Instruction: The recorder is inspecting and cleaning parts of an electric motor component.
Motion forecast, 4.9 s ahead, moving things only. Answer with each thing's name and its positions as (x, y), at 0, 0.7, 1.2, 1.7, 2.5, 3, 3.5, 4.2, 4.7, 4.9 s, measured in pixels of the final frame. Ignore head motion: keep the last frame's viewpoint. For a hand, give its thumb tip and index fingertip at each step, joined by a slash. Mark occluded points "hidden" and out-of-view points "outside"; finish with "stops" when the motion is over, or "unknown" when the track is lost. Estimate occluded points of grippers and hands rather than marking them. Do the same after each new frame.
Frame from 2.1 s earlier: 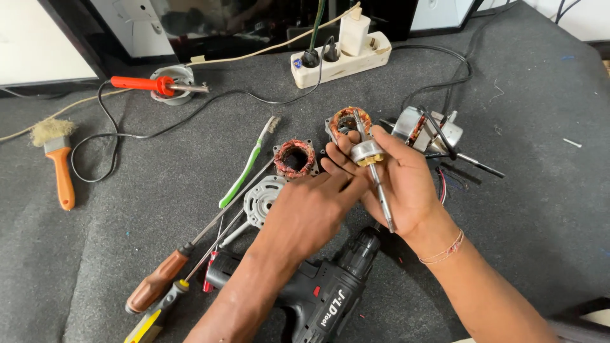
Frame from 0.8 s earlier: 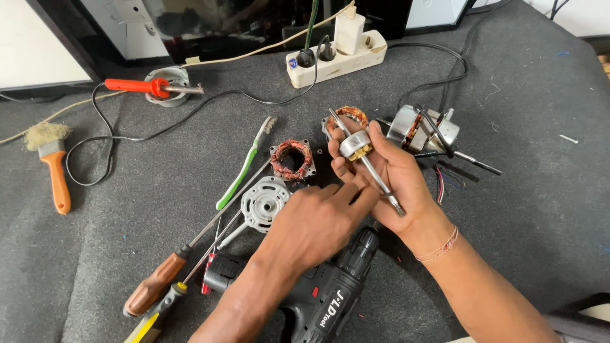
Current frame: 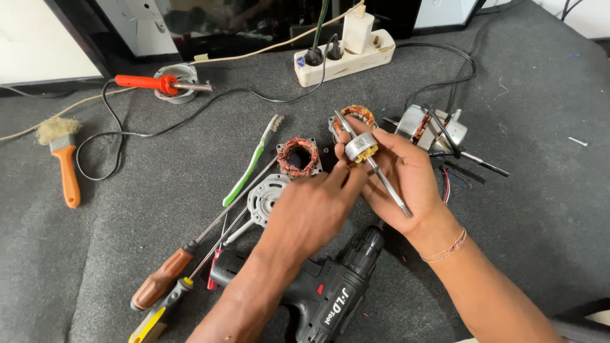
left hand: (345, 184)/(349, 172) (356, 199)/(361, 185) (347, 185)/(346, 175) (358, 197)/(362, 187) (349, 188)/(352, 181) (350, 193)/(356, 182) (340, 181)/(342, 169) (342, 180)/(343, 168) (345, 184)/(347, 174) (346, 184)/(345, 176)
right hand: (380, 136)/(345, 120) (377, 137)/(347, 121) (377, 139)/(346, 123) (378, 137)/(340, 129) (382, 134)/(344, 129) (377, 133)/(347, 128) (379, 132)/(349, 126) (383, 132)/(352, 126) (386, 131)/(352, 130) (382, 133)/(349, 130)

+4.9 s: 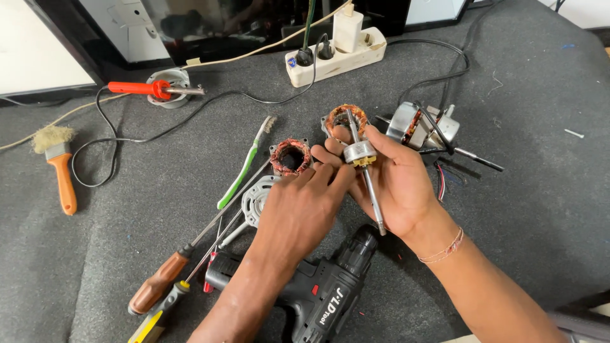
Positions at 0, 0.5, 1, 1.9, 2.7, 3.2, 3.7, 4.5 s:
left hand: (337, 184)/(336, 176) (338, 181)/(340, 170) (337, 185)/(340, 177) (346, 193)/(349, 182) (337, 189)/(340, 174) (349, 188)/(342, 181) (339, 187)/(350, 190) (341, 189)/(354, 189)
right hand: (372, 131)/(338, 130) (375, 126)/(330, 130) (376, 125)/(333, 130) (375, 128)/(332, 140) (372, 129)/(332, 140) (369, 131)/(335, 143) (369, 132)/(342, 141) (379, 127)/(353, 136)

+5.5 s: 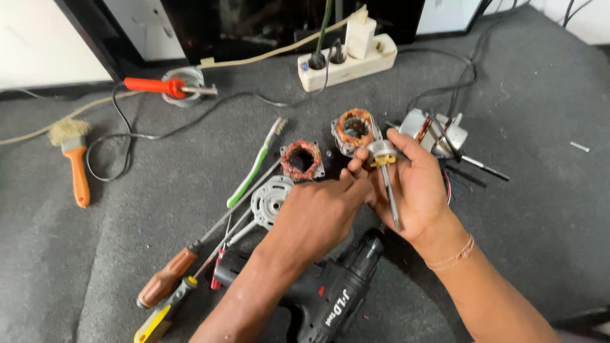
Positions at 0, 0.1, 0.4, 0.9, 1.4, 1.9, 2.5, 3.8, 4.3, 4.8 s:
metal motor rotor with shaft: (382, 152) (381, 157) (375, 158) (373, 144) (362, 143) (364, 149) (364, 155) (362, 160) (367, 158) (369, 156)
small dark scraper blade: hidden (379, 202) hidden hidden hidden hidden hidden (362, 173) (362, 180) (365, 173)
left hand: (356, 198)/(361, 198) (363, 205)/(365, 206) (360, 205)/(362, 207) (360, 204)/(363, 197) (351, 198)/(353, 192) (347, 182)/(346, 183) (342, 187)/(348, 188) (347, 183)/(343, 187) (344, 189)/(342, 196) (351, 185)/(345, 189)
right hand: (393, 131)/(367, 140) (391, 136)/(368, 144) (388, 140)/(363, 138) (374, 151)/(358, 125) (382, 151)/(359, 127) (375, 145)/(359, 128) (377, 137)/(362, 124) (369, 139)/(355, 140) (379, 133)/(360, 136) (385, 132)/(362, 135)

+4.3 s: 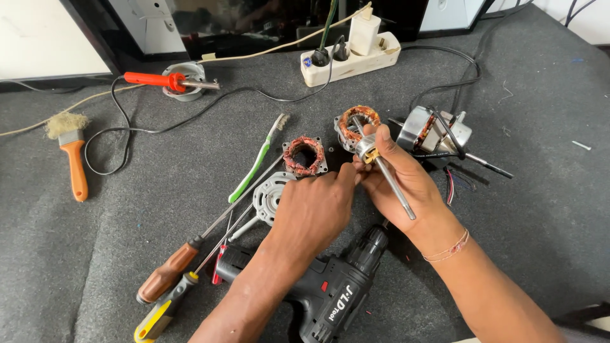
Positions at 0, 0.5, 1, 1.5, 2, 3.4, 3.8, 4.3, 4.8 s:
small dark scraper blade: (363, 171) (367, 164) (364, 162) (363, 161) (364, 160) (358, 158) stops
left hand: (345, 180)/(342, 187) (352, 175)/(346, 180) (345, 172)/(344, 178) (346, 167)/(344, 176) (351, 170)/(343, 175) (349, 169)/(341, 159) stops

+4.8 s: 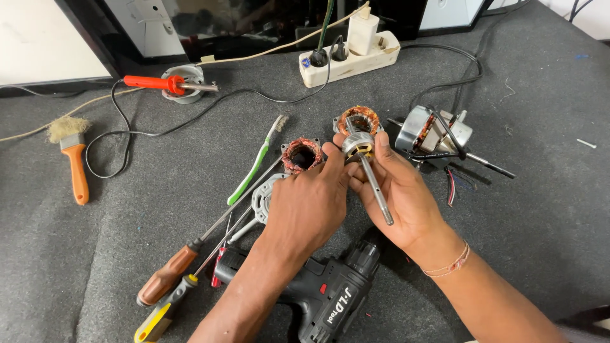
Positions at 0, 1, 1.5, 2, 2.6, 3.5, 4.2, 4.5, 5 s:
metal motor rotor with shaft: (358, 146) (359, 144) (361, 139) (356, 145) (370, 139) (369, 143) (365, 148) (364, 162) (372, 154)
left hand: (347, 170)/(336, 162) (350, 169)/(336, 164) (350, 167)/(335, 167) (347, 167)/(335, 164) (345, 164)/(342, 164) (337, 163)/(328, 167) (338, 163)/(331, 170) (336, 163)/(326, 169) (341, 162)/(332, 174)
right hand: (382, 127)/(354, 135) (381, 138)/(363, 144) (379, 138)/(361, 130) (377, 147)/(364, 140) (390, 130)/(372, 128) (394, 128)/(378, 124) (387, 131)/(367, 131) (382, 135)/(369, 137) (364, 167)/(379, 135)

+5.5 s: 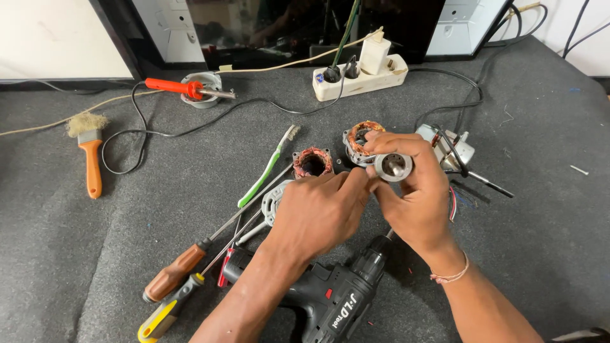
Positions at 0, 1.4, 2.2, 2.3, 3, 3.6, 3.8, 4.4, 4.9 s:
metal motor rotor with shaft: (394, 166) (379, 167) (376, 168) (376, 167) (378, 160) (382, 166) (380, 168) (379, 175) (386, 173)
small dark scraper blade: hidden hidden hidden hidden (362, 166) (343, 153) (364, 169) (361, 165) (358, 162)
left hand: (357, 181)/(355, 187) (348, 174)/(353, 177) (350, 183)/(355, 185) (351, 180)/(356, 182) (357, 174)/(347, 177) (349, 168)/(338, 190) (358, 178)/(340, 195) (350, 172)/(331, 185) (354, 173)/(331, 193)
right hand: (361, 170)/(376, 151) (357, 167)/(370, 138) (361, 173)/(367, 139) (361, 170)/(371, 137) (354, 168)/(374, 134) (356, 173)/(383, 135) (351, 173)/(379, 134) (369, 199)/(377, 129) (397, 187)/(382, 136)

